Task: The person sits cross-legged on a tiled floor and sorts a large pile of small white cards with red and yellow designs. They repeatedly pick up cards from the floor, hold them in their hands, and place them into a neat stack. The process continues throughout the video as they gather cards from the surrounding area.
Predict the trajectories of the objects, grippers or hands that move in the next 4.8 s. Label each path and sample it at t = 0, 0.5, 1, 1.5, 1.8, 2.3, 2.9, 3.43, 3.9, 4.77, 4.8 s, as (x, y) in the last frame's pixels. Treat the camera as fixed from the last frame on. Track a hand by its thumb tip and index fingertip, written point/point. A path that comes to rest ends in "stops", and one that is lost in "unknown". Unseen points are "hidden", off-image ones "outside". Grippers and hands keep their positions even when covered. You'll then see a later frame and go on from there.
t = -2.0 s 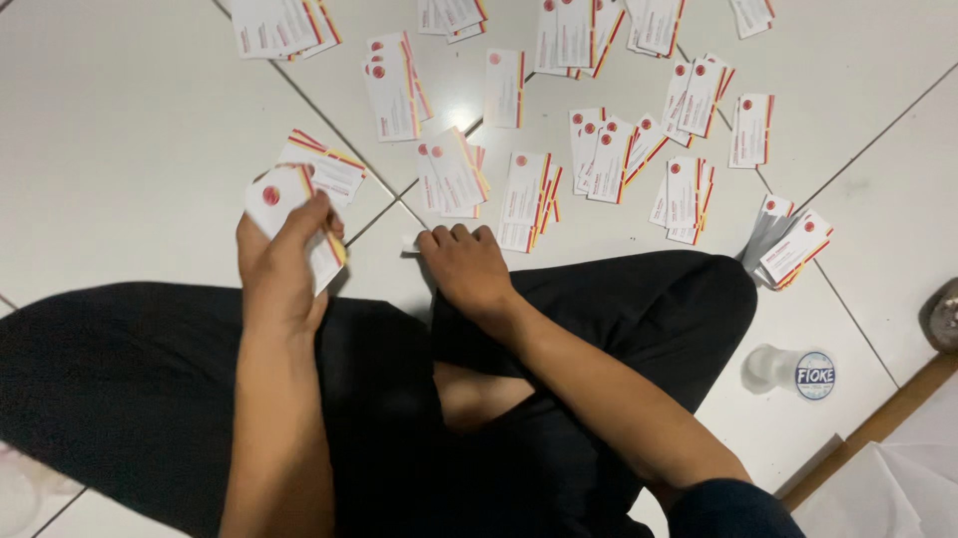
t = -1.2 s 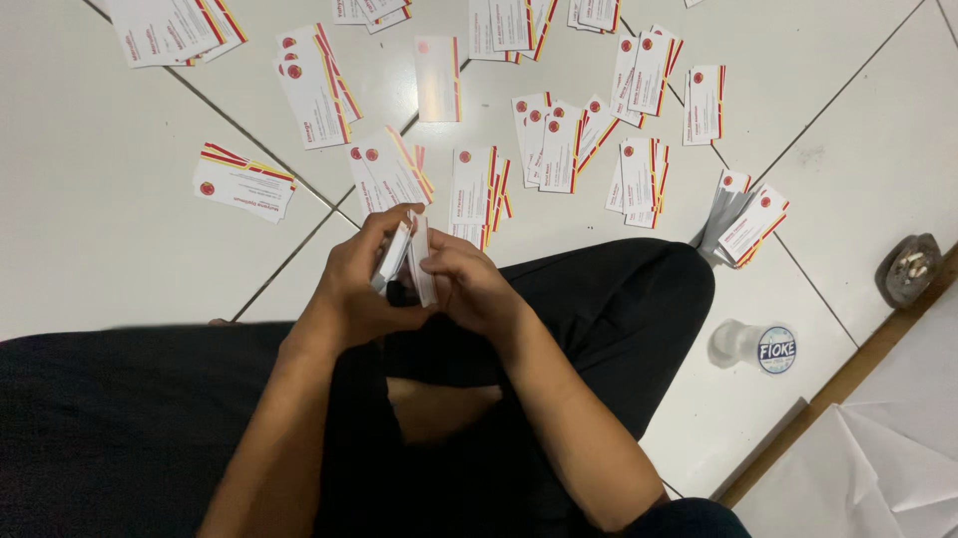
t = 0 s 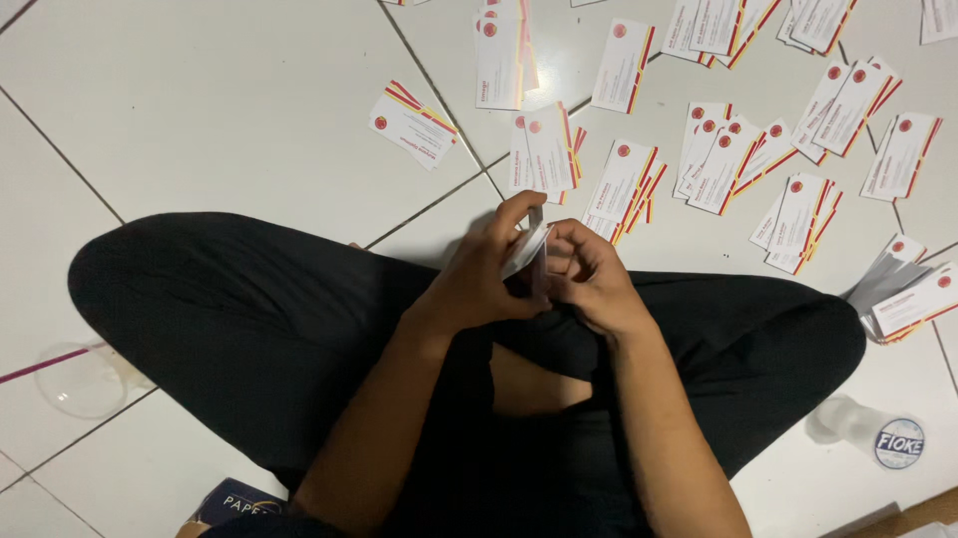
thick stack of white business cards: (522, 247) (510, 217) (410, 178) (466, 178) (485, 183) (475, 197) (470, 206) (458, 214) (443, 194) (508, 224) (507, 223)
small packet of white business cards: (540, 263) (537, 212) (498, 14) (506, 34) stops
small packet of white business cards: hidden hidden hidden hidden hidden (540, 205) (551, 217) (530, 226) (574, 213) (538, 241) (537, 241)
left hand: (549, 307)/(538, 197) (547, 276)/(505, 148) (418, 167)/(401, 128) (476, 162)/(465, 136) (490, 186)/(471, 126) (492, 203)/(486, 135) (499, 223)/(487, 150) (488, 202)/(486, 154) (413, 137)/(471, 154) (545, 304)/(542, 163) (544, 302)/(540, 164)
right hand: (534, 284)/(539, 246) (532, 241)/(537, 205) (482, 63)/(504, 42) (487, 179)/(507, 153) (510, 181)/(531, 145) (548, 199)/(554, 165) (568, 209)/(589, 166) (546, 220)/(562, 177) (584, 216)/(592, 190) (543, 233)/(529, 200) (542, 233)/(528, 196)

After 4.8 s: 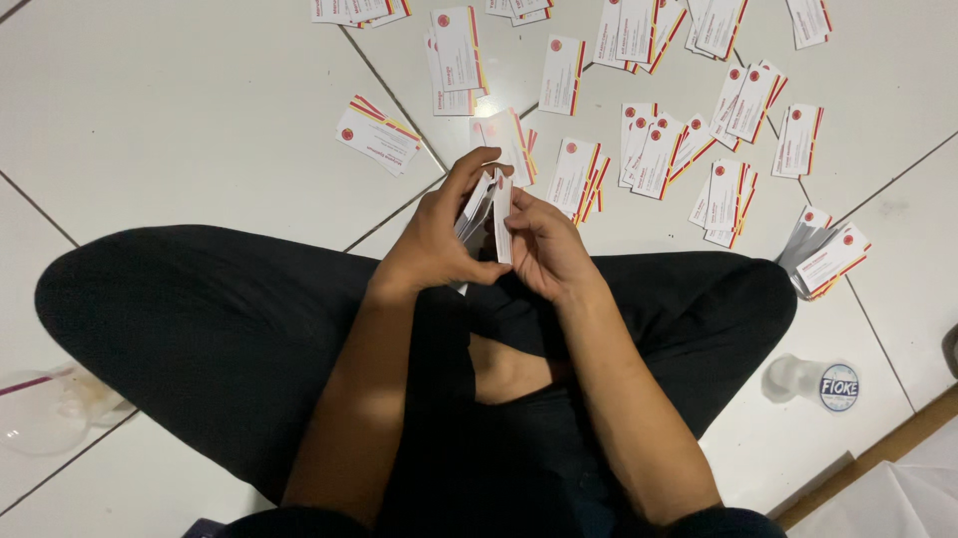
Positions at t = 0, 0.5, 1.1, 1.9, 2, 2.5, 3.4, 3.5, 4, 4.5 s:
thick stack of white business cards: (474, 206) (445, 185) (457, 175) (492, 217) (493, 216) (493, 214) (487, 217) (477, 211) (459, 181) (465, 182)
small packet of white business cards: (503, 218) (558, 88) (556, 48) (557, 73) (557, 73) (557, 73) (557, 73) (557, 73) (553, 60) (594, 49)
thin pile of white business cards: (561, 75) (561, 75) hidden hidden hidden hidden hidden hidden (573, 57) (573, 68)
left hand: (514, 275)/(498, 152) (472, 194)/(480, 179) (459, 163)/(443, 161) (502, 226)/(493, 188) (503, 220)/(494, 187) (501, 223)/(493, 186) (500, 224)/(489, 196) (493, 212)/(484, 189) (462, 184)/(455, 163) (467, 182)/(453, 163)
right hand: (506, 221)/(490, 190) (578, 96)/(582, 69) (547, 82)/(557, 77) (511, 220)/(512, 201) (514, 218)/(515, 198) (517, 221)/(524, 197) (503, 221)/(504, 207) (492, 219)/(496, 202) (531, 91)/(582, 82) (579, 72)/(586, 72)

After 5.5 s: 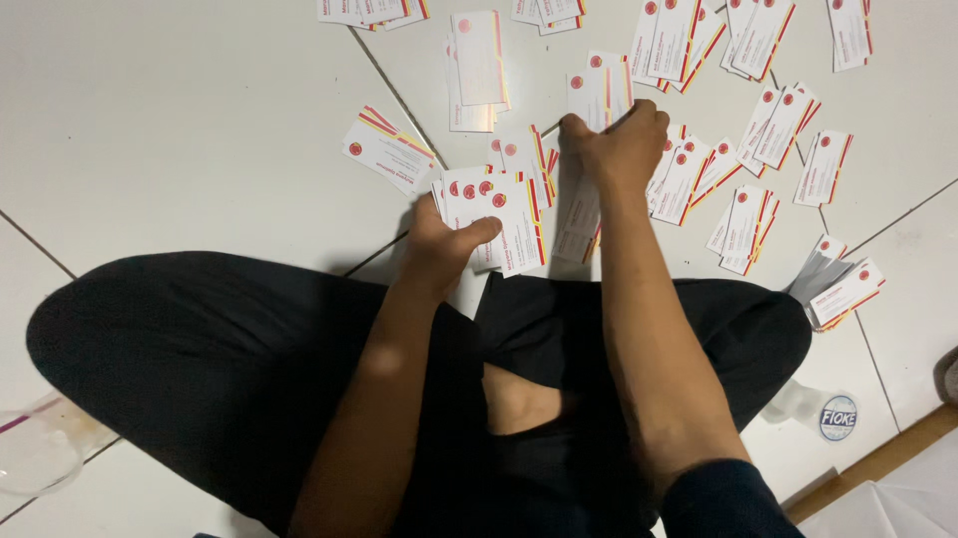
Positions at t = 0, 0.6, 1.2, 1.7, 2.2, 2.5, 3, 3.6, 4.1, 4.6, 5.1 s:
thick stack of white business cards: (491, 218) (491, 219) (495, 224) (505, 227) (509, 238) (520, 240) (512, 244) (495, 253) (491, 260) (480, 265) (456, 260)
small packet of white business cards: (608, 87) (558, 83) outside hidden hidden hidden hidden hidden hidden hidden hidden
thin pile of white business cards: (581, 96) (567, 66) outside hidden hidden hidden hidden hidden hidden hidden hidden
small packet of white business cards: hidden hidden hidden hidden hidden hidden hidden (554, 266) (556, 271) (548, 271) (534, 231)
left hand: (494, 224)/(484, 202) (494, 224)/(497, 206) (496, 230)/(489, 210) (503, 231)/(499, 217) (526, 236)/(507, 224) (519, 239)/(513, 214) (522, 244)/(502, 213) (521, 247)/(509, 221) (524, 269)/(509, 227) (498, 222)/(503, 224) (412, 206)/(497, 213)
right hand: (566, 121)/(620, 119) (552, 122)/(577, 107) outside outside (521, 233)/(529, 217) (554, 224)/(554, 216) (559, 236)/(562, 220) (555, 242)/(551, 227) (553, 262)/(562, 231) (546, 261)/(552, 233) (538, 254)/(543, 225)

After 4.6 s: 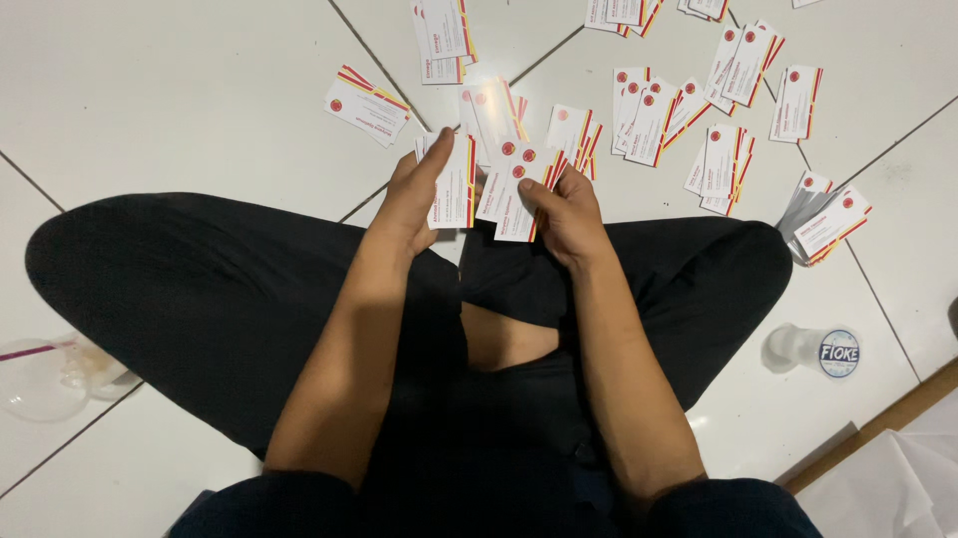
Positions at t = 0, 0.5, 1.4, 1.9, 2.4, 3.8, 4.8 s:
thick stack of white business cards: (451, 179) (425, 171) (490, 189) (476, 177) (473, 172) (457, 172) (449, 175)
small packet of white business cards: (519, 190) (506, 158) (514, 202) (504, 193) (493, 188) stops
left hand: (459, 125)/(473, 146) (379, 110)/(463, 128) (531, 277)/(518, 131) (525, 260)/(503, 120) (514, 243)/(506, 138) (496, 172)/(480, 135) (481, 175)/(465, 143)
right hand: (515, 178)/(521, 153) (511, 179)/(515, 152) (516, 196)/(499, 178) (510, 183)/(496, 168) (494, 187)/(486, 167) (491, 221)/(510, 194) (520, 204)/(531, 184)

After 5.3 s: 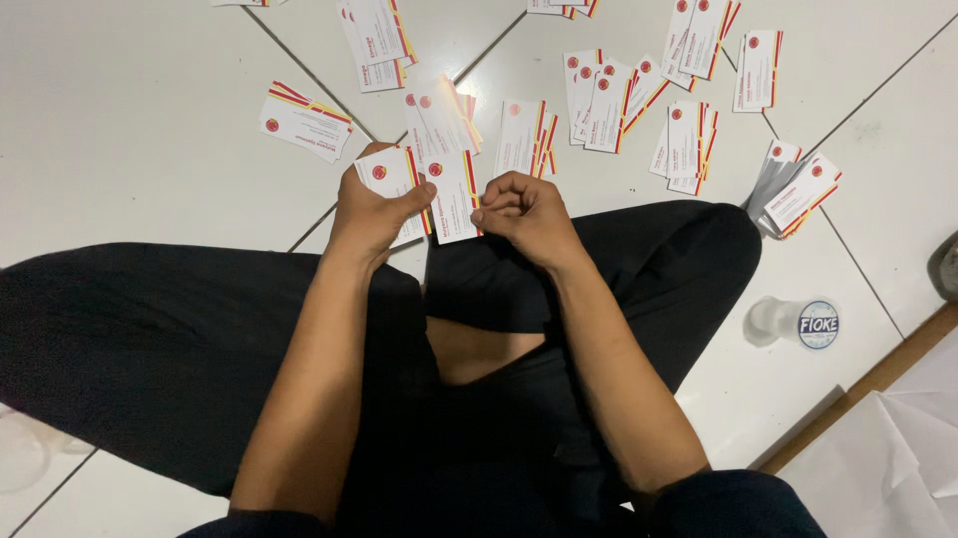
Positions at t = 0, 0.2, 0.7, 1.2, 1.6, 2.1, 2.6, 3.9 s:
thick stack of white business cards: (394, 191) (392, 190) (313, 183) (168, 174) (170, 165) (145, 154) (197, 159) (312, 204)
small packet of white business cards: (452, 196) (449, 198) (468, 186) (486, 161) (436, 157) (284, 109) hidden (291, 104)
left hand: (436, 190)/(411, 160) (434, 190)/(411, 162) (318, 145)/(327, 148) (152, 149)/(197, 124) (139, 155)/(191, 108) (141, 135)/(139, 104) (216, 144)/(200, 115) (336, 203)/(320, 157)
right hand: (473, 218)/(483, 201) (475, 217)/(477, 202) (487, 203)/(492, 189) (507, 181)/(510, 174) (461, 172)/(466, 163) (325, 112)/(307, 103) (261, 170)/(268, 113) (406, 212)/(401, 166)

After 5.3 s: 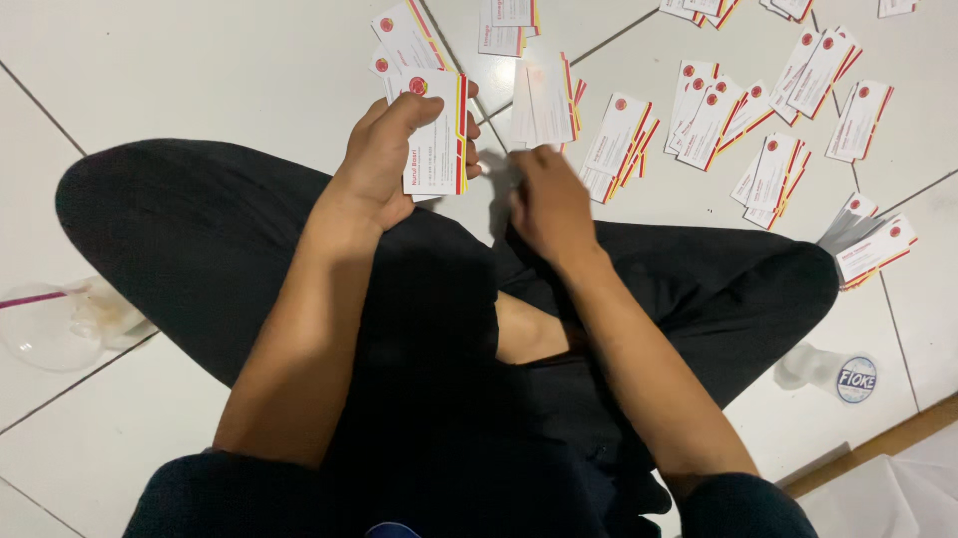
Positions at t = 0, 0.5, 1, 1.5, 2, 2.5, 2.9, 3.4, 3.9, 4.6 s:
thick stack of white business cards: (433, 133) (486, 150) (518, 173) (517, 176) (514, 172) (499, 167) (524, 176) (538, 163) (571, 148) (554, 148)
small packet of white business cards: (513, 167) (543, 167) (542, 189) (546, 193) (542, 177) (533, 182) (555, 183) (595, 164) (610, 169) (723, 132)
left hand: (438, 104)/(477, 97) (515, 220)/(525, 116) (552, 261)/(568, 121) (549, 267)/(569, 139) (550, 240)/(563, 118) (544, 194)/(558, 132) (571, 185)/(576, 135) (578, 176)/(563, 136) (599, 168)/(595, 131) (591, 142)/(583, 135)
right hand: (516, 195)/(510, 159) (540, 195)/(531, 157) (537, 196)/(523, 176) (538, 190)/(529, 167) (510, 229)/(535, 215) (518, 237)/(540, 209) (536, 230)/(556, 209) (576, 202)/(601, 184) (622, 199)/(620, 189) (728, 173)/(738, 163)

